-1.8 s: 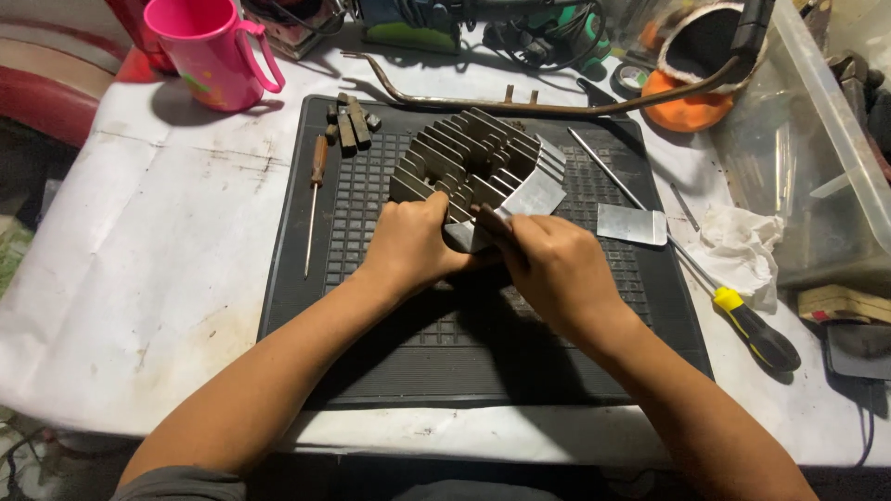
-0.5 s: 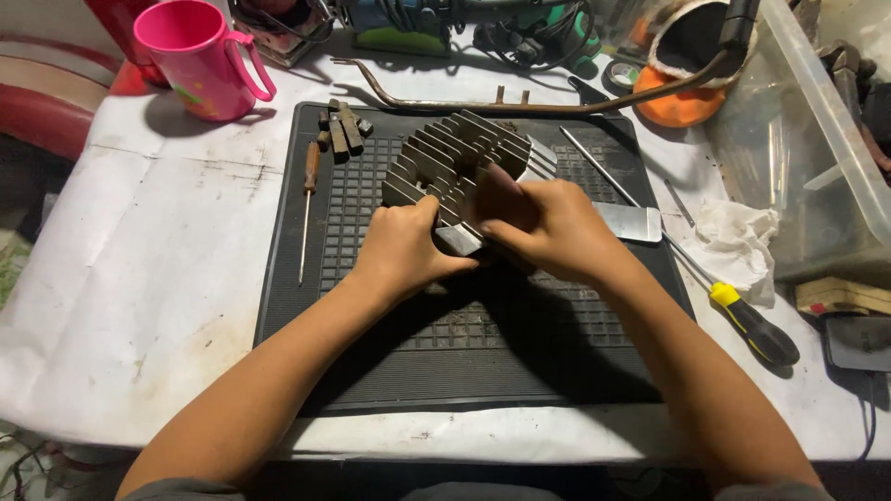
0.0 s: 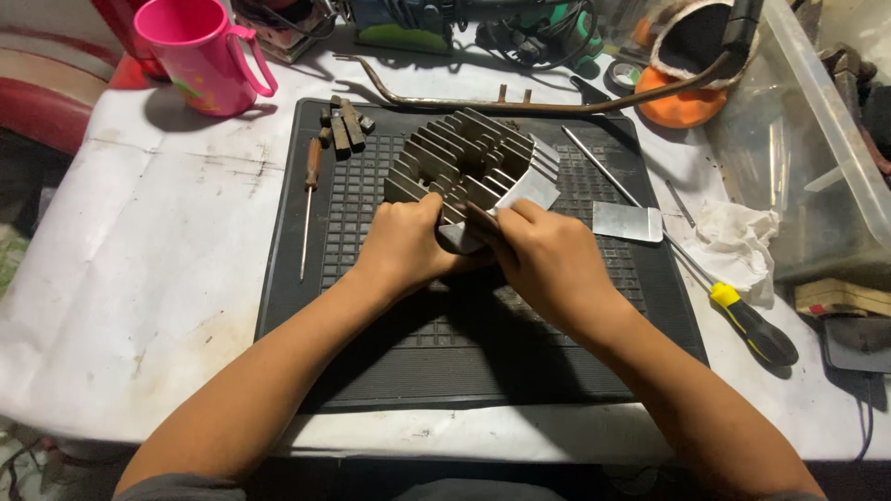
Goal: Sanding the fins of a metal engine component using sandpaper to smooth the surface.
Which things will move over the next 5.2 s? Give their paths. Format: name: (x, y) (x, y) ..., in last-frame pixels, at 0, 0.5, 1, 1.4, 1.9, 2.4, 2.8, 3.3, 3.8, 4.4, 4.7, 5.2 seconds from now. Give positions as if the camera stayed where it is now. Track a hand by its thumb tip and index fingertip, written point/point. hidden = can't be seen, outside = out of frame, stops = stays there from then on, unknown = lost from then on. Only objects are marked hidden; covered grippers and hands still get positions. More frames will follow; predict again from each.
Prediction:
reddish-brown folded sandpaper: (489, 230) (488, 229) (503, 204) (504, 202) (479, 228) (472, 206) (526, 221) (562, 206) (558, 213) (557, 224) (525, 256) (495, 246)
left hand: (463, 250)/(434, 224) (462, 252)/(433, 225) (478, 264)/(429, 223) (480, 265)/(432, 222) (469, 257)/(435, 225) (453, 248)/(433, 221) (478, 264)/(431, 226) (440, 252)/(417, 196) (425, 230)/(411, 180) (480, 264)/(448, 232) (482, 266)/(454, 234) (465, 263)/(457, 245)
right hand: (498, 235)/(507, 238) (495, 234)/(503, 236) (499, 234)/(510, 220) (495, 230)/(515, 227) (493, 231)/(500, 241) (476, 229)/(480, 219) (516, 251)/(527, 247) (543, 215)/(565, 226) (536, 219)/(552, 228) (539, 241)/(558, 240) (528, 255)/(525, 249) (514, 254)/(507, 248)

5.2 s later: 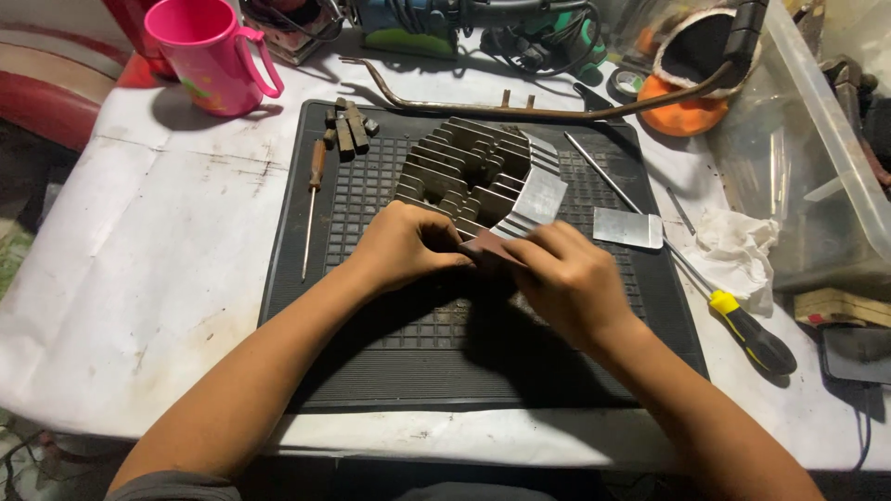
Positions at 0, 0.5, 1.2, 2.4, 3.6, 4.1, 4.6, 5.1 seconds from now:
reddish-brown folded sandpaper: (496, 250) (495, 256) (461, 246) (506, 262) (479, 248) (485, 255) (508, 258) (603, 235)
left hand: (466, 266)/(458, 249) (459, 264)/(456, 245) (455, 264)/(458, 242) (465, 261)/(462, 250) (465, 261)/(460, 252) (468, 262)/(461, 250) (468, 261)/(461, 249) (498, 267)/(461, 239)
right hand: (515, 258)/(507, 252) (516, 267)/(507, 254) (483, 251)/(476, 238) (528, 268)/(514, 251) (501, 251)/(488, 236) (510, 258)/(493, 244) (527, 265)/(515, 251) (579, 243)/(596, 214)

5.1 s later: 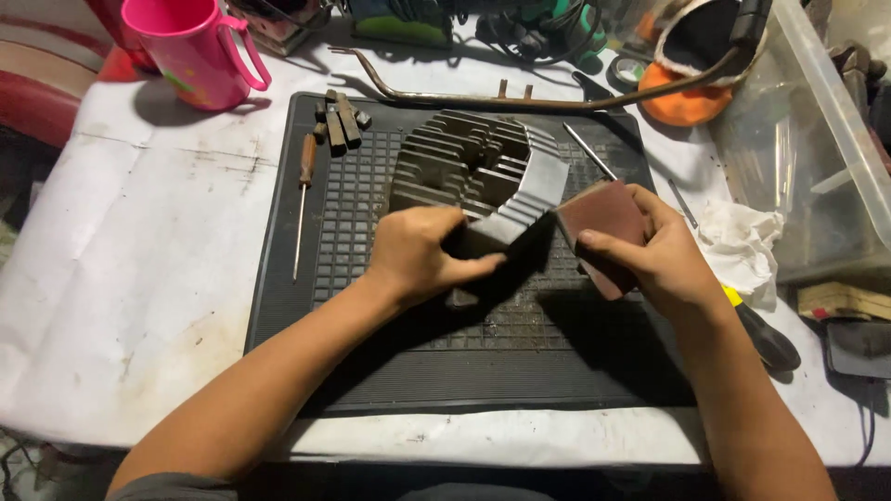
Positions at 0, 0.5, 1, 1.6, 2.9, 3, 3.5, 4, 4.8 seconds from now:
finned metal cylinder head: (477, 185) (480, 176) (452, 157) (453, 164) (447, 164) (447, 161) (441, 170) (458, 169) (458, 169)
reddish-brown folded sandpaper: (604, 230) (588, 229) (582, 236) (557, 229) (463, 169) (462, 179) (480, 133) (489, 194) (485, 185)
left hand: (496, 264)/(457, 235) (506, 249)/(465, 210) (422, 222)/(395, 176) (440, 229)/(408, 180) (453, 253)/(435, 194) (455, 249)/(429, 193) (444, 243)/(415, 205) (456, 193)/(449, 191) (440, 186)/(444, 163)
right hand: (579, 238)/(597, 208) (554, 222)/(568, 208) (550, 230)/(571, 226) (524, 227)/(547, 210) (454, 201)/(478, 186) (457, 205)/(478, 196) (441, 150)/(466, 134) (468, 191)/(481, 169) (477, 231)/(489, 208)

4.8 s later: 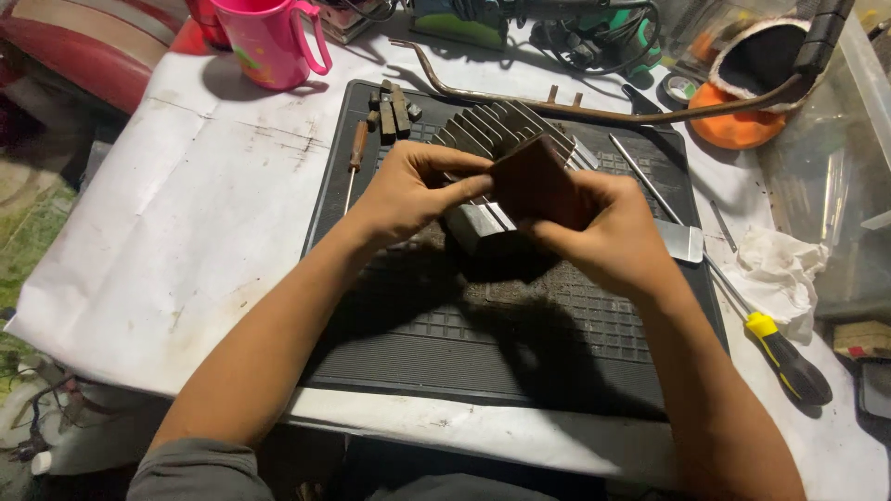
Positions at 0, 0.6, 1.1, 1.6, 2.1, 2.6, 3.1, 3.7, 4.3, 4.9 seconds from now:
reddish-brown folded sandpaper: (536, 186) (468, 240) (478, 253) (473, 244) (483, 259) (500, 269) (500, 271) (479, 242) (497, 263) (505, 271)
left hand: (493, 183)/(500, 161) (469, 194)/(473, 202) (471, 223)/(483, 227) (464, 208)/(472, 216) (476, 228)/(487, 232) (498, 233)/(499, 241) (499, 241)/(505, 244) (474, 209)/(483, 216) (497, 235)/(504, 241) (506, 241)/(515, 248)
right hand: (522, 230)/(536, 209) (490, 257)/(486, 226) (502, 264)/(495, 231) (495, 254)/(492, 226) (513, 276)/(503, 243) (532, 284)/(521, 252) (536, 288)/(521, 262) (506, 257)/(499, 229) (532, 276)/(520, 258) (541, 285)/(530, 264)

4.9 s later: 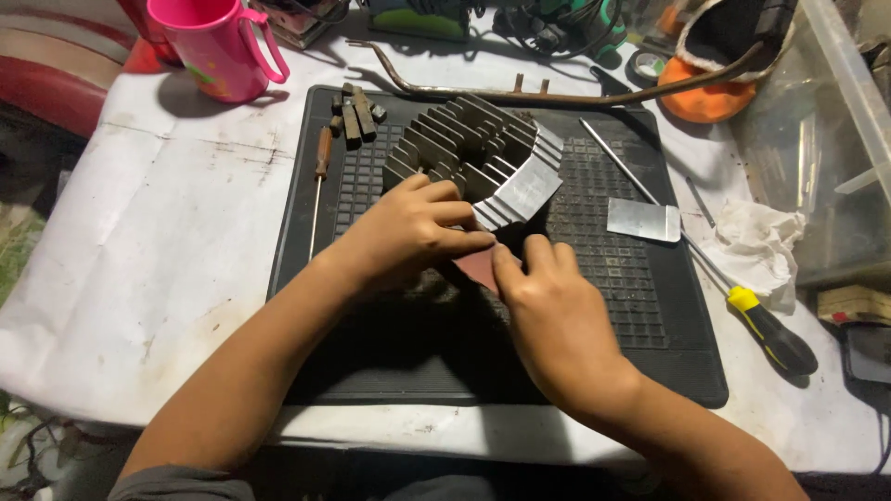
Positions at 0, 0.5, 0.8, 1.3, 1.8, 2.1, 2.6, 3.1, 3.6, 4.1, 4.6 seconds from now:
finned metal cylinder head: (476, 166) (476, 166) (476, 166) (474, 176) (496, 179) stops
reddish-brown folded sandpaper: (477, 267) (517, 319) (514, 329) (376, 218) (394, 179) (414, 176) (417, 207) (415, 181) (411, 175) (412, 210) (412, 179)
left hand: (476, 237)/(485, 243) (503, 296)/(502, 296) (504, 300)/(503, 290) (380, 251)/(368, 170) (414, 171)/(397, 126) (433, 172)/(412, 131) (443, 208)/(424, 158) (436, 179)/(415, 136) (434, 179)/(416, 134) (435, 212)/(420, 161) (434, 180)/(417, 130)
right hand: (516, 278)/(503, 258) (556, 342)/(534, 306) (523, 326)/(516, 301) (513, 154)/(517, 117) (532, 195)/(561, 181) (542, 195)/(563, 174) stops

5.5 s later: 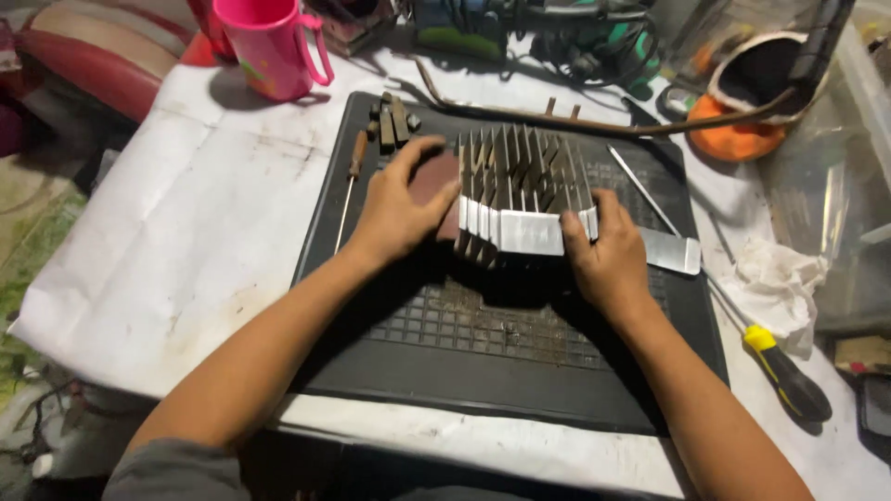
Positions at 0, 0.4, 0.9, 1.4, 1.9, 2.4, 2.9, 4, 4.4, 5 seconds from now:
reddish-brown folded sandpaper: (437, 188) (443, 204) (444, 206) (443, 195) (443, 194) (444, 210) (445, 220) (444, 244) (443, 242) (442, 234)
left hand: (457, 188)/(444, 143) (464, 202)/(456, 153) (464, 208)/(454, 160) (463, 199)/(451, 150) (462, 197)/(449, 144) (467, 194)/(457, 174) (465, 195)/(455, 178) (464, 218)/(452, 202) (462, 215)/(452, 200) (461, 204)/(449, 190)

